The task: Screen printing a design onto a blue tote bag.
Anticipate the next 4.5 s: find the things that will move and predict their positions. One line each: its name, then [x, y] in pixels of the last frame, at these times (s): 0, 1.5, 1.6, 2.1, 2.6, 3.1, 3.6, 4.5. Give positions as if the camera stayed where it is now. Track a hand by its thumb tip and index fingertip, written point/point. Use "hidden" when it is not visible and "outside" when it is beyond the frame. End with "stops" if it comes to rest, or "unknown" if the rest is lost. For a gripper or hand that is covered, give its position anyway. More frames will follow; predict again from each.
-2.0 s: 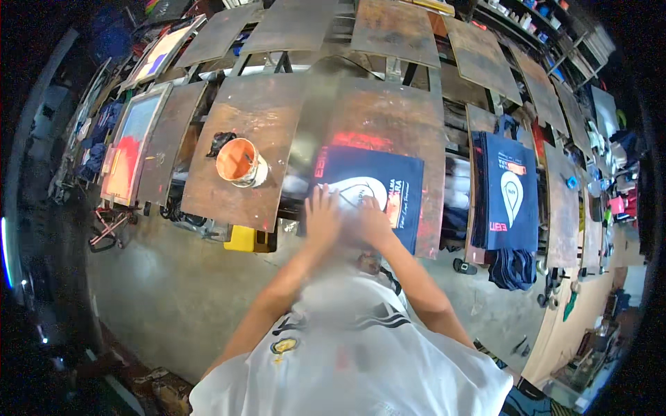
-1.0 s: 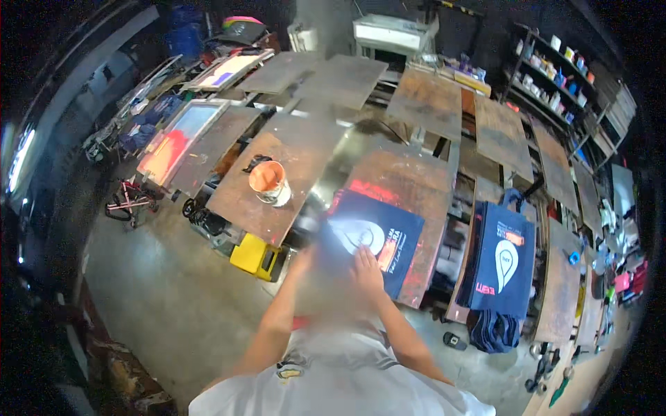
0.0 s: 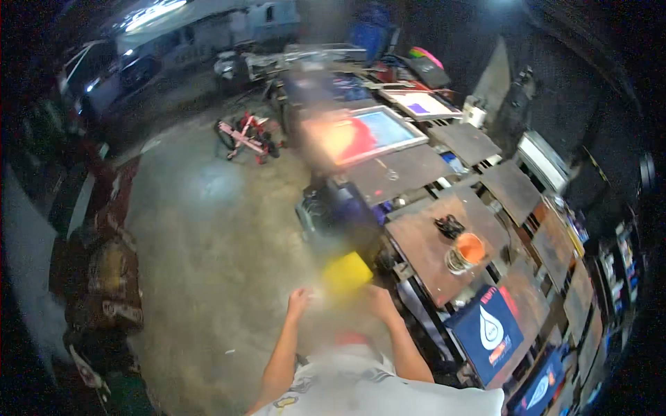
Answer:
left hand: [308, 287]/[310, 289] [267, 162]/[270, 163] [270, 149]/[275, 148] [245, 61]/[243, 65] [306, 114]/[309, 112] [320, 123]/[316, 127] [320, 119]/[313, 131] [319, 126]/[313, 133]
right hand: [360, 297]/[363, 289] [336, 172]/[349, 166] [338, 172]/[350, 168] [355, 164]/[359, 167] [353, 164]/[359, 172] [349, 170]/[358, 177] [356, 172]/[363, 181] [357, 172]/[360, 184]

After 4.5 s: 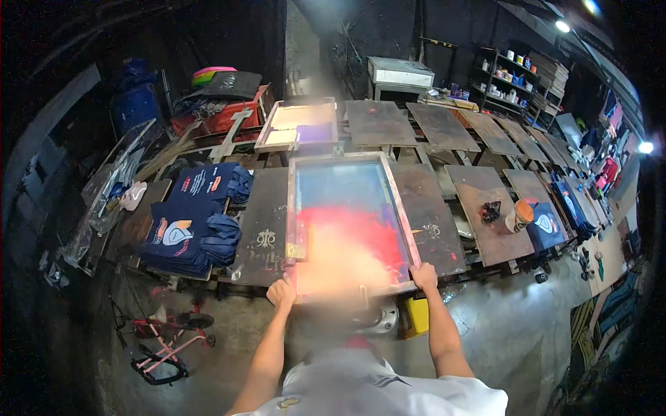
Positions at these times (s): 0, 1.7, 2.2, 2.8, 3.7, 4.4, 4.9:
wooden screen printing frame: [347, 222] [530, 266] [558, 276] [565, 248] [540, 209] [534, 205] [535, 206]
left hand: [286, 275]/[284, 288] [471, 290]/[458, 301] [521, 272]/[508, 281] [543, 254]/[531, 261] [535, 238]/[528, 249] stops
right hand: [412, 267]/[420, 270] [544, 342]/[544, 344] [557, 344]/[556, 349] [575, 305]/[573, 310] [570, 241]/[570, 245] [565, 231]/[565, 234] [565, 231]/[565, 235]

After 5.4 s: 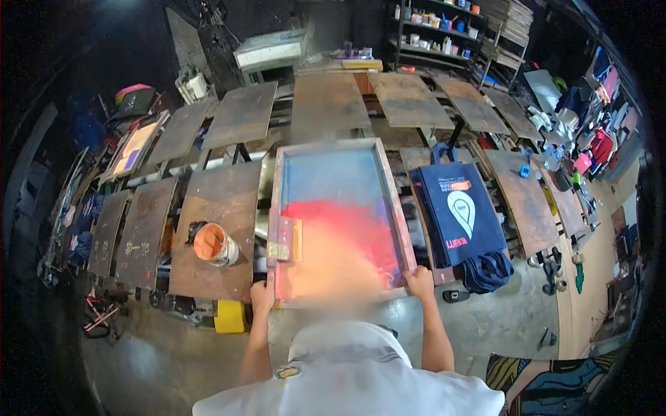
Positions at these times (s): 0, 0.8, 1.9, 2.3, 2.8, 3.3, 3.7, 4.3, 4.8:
white tub of orange ink: [214, 244] [214, 244] [214, 244] [214, 244] [214, 243] [237, 244] [242, 249] [236, 254] [239, 256]
ink stirring stick: hidden hidden hidden hidden hidden [242, 228] [268, 240] [257, 244] hidden
left hand: [271, 274]/[269, 289] [269, 274]/[267, 278] [261, 288]/[259, 290] [216, 271]/[207, 263] [219, 265]/[211, 234] [234, 263]/[226, 230] [227, 256]/[228, 234] [232, 266]/[218, 241] [233, 263]/[224, 238]
right hand: [405, 273]/[415, 275] [400, 268]/[411, 266] [351, 238]/[359, 227] [228, 235]/[231, 222] [225, 245]/[228, 241] [251, 228]/[249, 224] [274, 240]/[283, 242] [261, 250]/[266, 246] [263, 244]/[267, 242]

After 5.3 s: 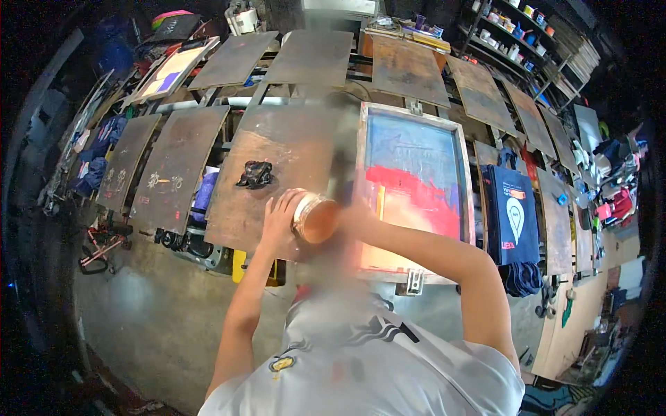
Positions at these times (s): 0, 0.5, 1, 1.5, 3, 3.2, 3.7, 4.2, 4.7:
white tub of orange ink: [314, 217] [309, 211] [312, 207] [317, 211] [300, 211] [295, 204] [298, 204] [319, 214] [359, 216]
ink stirring stick: hidden hidden [327, 198] [340, 209] [318, 229] [323, 220] [331, 211] [339, 215] [378, 216]
left hand: [301, 226]/[303, 194] [302, 228]/[293, 191] [307, 228]/[294, 189] [307, 228]/[298, 193] [304, 233]/[289, 196] [307, 232]/[291, 193] [310, 228]/[293, 194] [321, 235]/[302, 198] [354, 238]/[332, 200]
right hand: [347, 223]/[348, 225] [343, 218]/[346, 215] [335, 207]/[337, 202] [351, 221]/[351, 219] [326, 242]/[324, 248] [336, 234]/[336, 237] [345, 222]/[347, 222] [347, 219]/[353, 222] [382, 226]/[383, 229]

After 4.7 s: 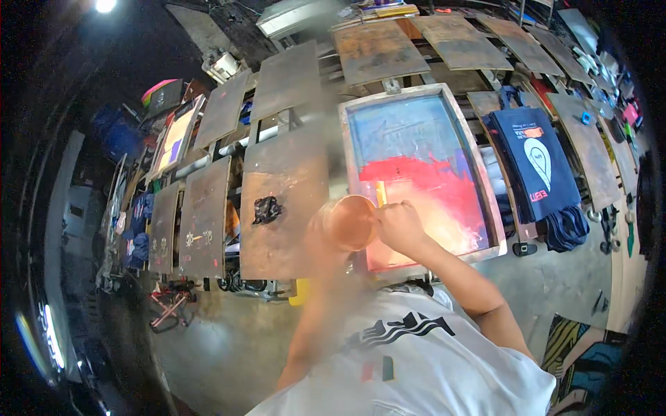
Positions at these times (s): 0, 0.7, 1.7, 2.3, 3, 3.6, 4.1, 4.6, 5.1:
white tub of orange ink: [349, 223] [376, 219] [326, 239] [319, 242] [320, 247] [324, 244] [332, 242] [346, 227] [330, 229]
left hand: [359, 243]/[322, 215] [385, 239]/[354, 208] [340, 255]/[305, 231] [329, 262]/[296, 239] [333, 264]/[294, 243] [344, 258]/[304, 236] [338, 249]/[301, 238] [363, 232]/[315, 235] [348, 247]/[299, 239]
right hand: [377, 224]/[380, 227] [406, 215]/[406, 217] [349, 238]/[353, 240] [336, 254]/[341, 253] [347, 255]/[352, 255] [341, 237]/[343, 236] [373, 253]/[373, 248] [388, 273]/[389, 267] [360, 282]/[365, 280]

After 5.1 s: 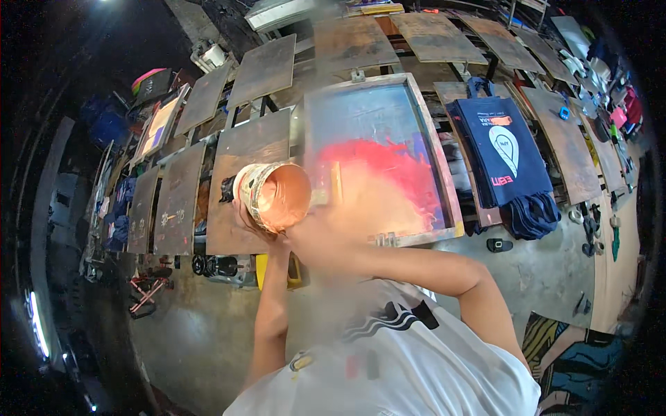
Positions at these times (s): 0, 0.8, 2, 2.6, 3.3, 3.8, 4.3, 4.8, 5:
white tub of orange ink: [273, 196] [240, 204] [238, 205] [248, 201] [261, 208] [264, 207] [259, 203] [244, 199] [252, 199]
ink stirring stick: hidden hidden [238, 197] [245, 200] [252, 196] [260, 196] [246, 193] stops
left hand: [289, 213]/[244, 203] [242, 212]/[212, 209] [244, 215]/[216, 199] [250, 220]/[232, 193] [266, 227]/[245, 198] [268, 226]/[247, 198] [263, 222]/[243, 194] [251, 216]/[237, 191] [258, 219]/[241, 192]
right hand: [295, 244]/[302, 244] [267, 202]/[272, 198] [242, 197]/[242, 204] [248, 201]/[257, 199] [256, 201]/[254, 197] [259, 203]/[264, 198] [247, 193]/[249, 190] [245, 189]/[245, 186] [247, 187]/[252, 184]

